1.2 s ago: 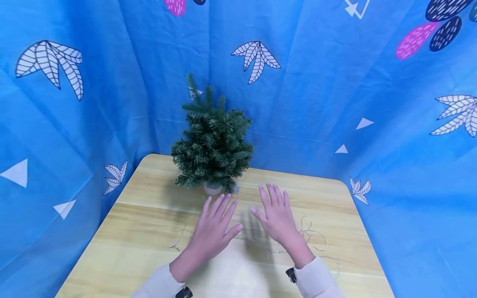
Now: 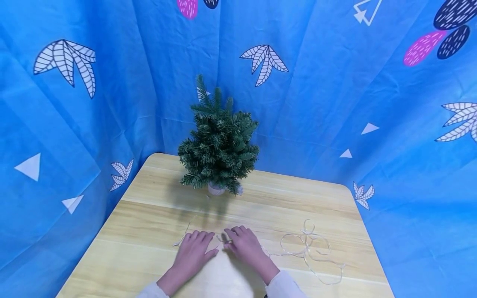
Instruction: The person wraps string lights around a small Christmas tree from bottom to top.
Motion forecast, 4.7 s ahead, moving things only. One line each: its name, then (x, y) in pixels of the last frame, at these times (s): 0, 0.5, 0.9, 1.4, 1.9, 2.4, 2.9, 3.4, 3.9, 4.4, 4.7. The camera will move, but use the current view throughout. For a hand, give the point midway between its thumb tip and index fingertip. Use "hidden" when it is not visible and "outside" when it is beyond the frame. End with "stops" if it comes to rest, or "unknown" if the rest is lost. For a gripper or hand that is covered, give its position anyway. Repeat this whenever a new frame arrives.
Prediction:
white string lights: (297, 248) (297, 248) (285, 252) (290, 254) (289, 250) (273, 253) (265, 234) (258, 233) (258, 225) (263, 218) (264, 218)
left hand: (212, 244) (211, 252) (212, 248) (218, 241) (209, 236) (196, 227) (180, 213) (168, 191) (172, 175) (184, 175) (191, 177)
right hand: (221, 239) (224, 245) (224, 240) (222, 239) (234, 223) (245, 209) (248, 200) (245, 197) (249, 190) (262, 185) (265, 185)

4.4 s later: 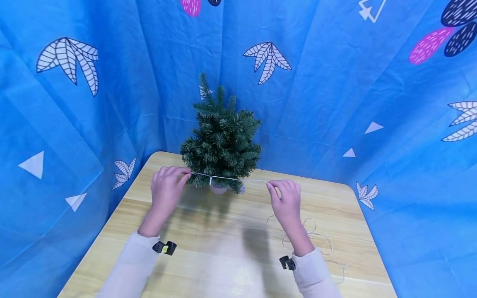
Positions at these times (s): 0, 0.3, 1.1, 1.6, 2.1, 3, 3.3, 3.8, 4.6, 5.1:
white string lights: (268, 219) (269, 219) (271, 218) (272, 214) (278, 207) (295, 189) (299, 163) (307, 157) (305, 172) (302, 173)
left hand: (186, 174) (193, 176) (260, 181) (260, 179) (261, 175) (257, 171) (254, 168) (254, 165) (288, 155) (296, 150)
right hand: (265, 185) (267, 185) (265, 184) (267, 180) (276, 170) (295, 164) (303, 161) (314, 158) (307, 155) (303, 155)

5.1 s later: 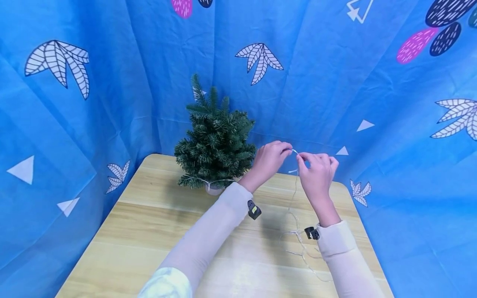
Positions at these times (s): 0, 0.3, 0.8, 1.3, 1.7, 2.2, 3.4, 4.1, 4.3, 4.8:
white string lights: (297, 172) (294, 171) (291, 157) (289, 154) (287, 148) (284, 148) (293, 167) (281, 152) (279, 150) (277, 126)
left hand: (290, 149) (290, 143) (287, 132) (286, 122) (284, 114) (280, 109) (282, 124) (284, 124) (281, 120) (271, 99)
right hand: (296, 155) (292, 156) (288, 158) (287, 161) (284, 164) (280, 173) (291, 146) (279, 129) (278, 127) (275, 134)

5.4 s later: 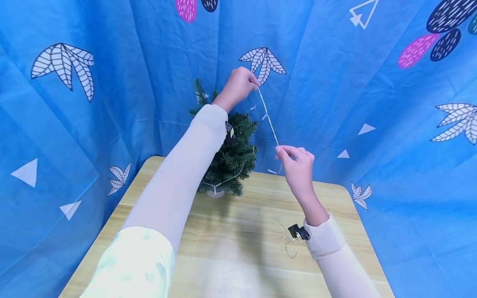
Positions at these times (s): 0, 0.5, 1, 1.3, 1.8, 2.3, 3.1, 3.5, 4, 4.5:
white string lights: (268, 118) (257, 112) (246, 112) (241, 111) (234, 112) (230, 117) (221, 125) (213, 137) (209, 145) (204, 146)
left hand: (256, 85) (238, 72) (222, 65) (216, 63) (203, 60) (191, 66) (178, 76) (176, 92) (176, 109) (172, 102)
right hand: (273, 149) (270, 155) (262, 159) (260, 160) (258, 163) (261, 165) (256, 175) (244, 184) (236, 197) (234, 197)

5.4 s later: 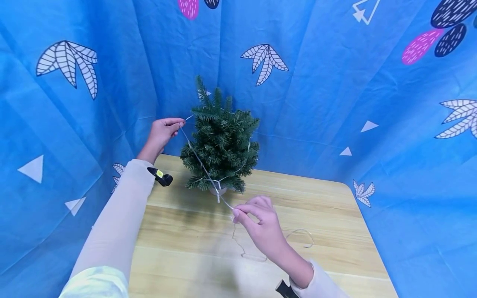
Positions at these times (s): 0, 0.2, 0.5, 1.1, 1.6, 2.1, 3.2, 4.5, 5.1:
white string lights: (200, 161) (202, 162) (204, 161) (205, 162) (205, 163) (206, 165) (208, 167) (251, 168) (261, 154)
left hand: (179, 121) (182, 123) (183, 123) (182, 128) (183, 132) (177, 139) (246, 207) (244, 166) (256, 152)
right hand: (230, 217) (231, 218) (230, 218) (236, 214) (239, 218) (242, 222) (247, 213) (277, 195) (286, 196)

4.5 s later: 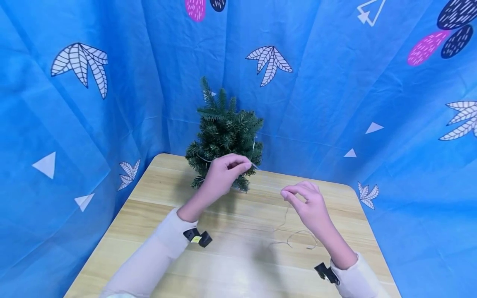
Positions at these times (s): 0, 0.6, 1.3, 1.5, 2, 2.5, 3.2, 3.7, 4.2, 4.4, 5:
white string lights: (255, 167) (265, 154) (272, 147) (271, 146) (280, 158) (264, 150) (288, 155) (287, 139) (284, 124) (283, 120) (272, 115)
left hand: (248, 165) (260, 152) (268, 145) (267, 144) (280, 157) (299, 171) (299, 145) (296, 123) (292, 109) (291, 107) (277, 98)
right hand: (280, 194) (289, 195) (288, 204) (290, 204) (296, 185) (295, 174) (299, 162) (300, 161) (295, 162) (292, 163) (284, 167)

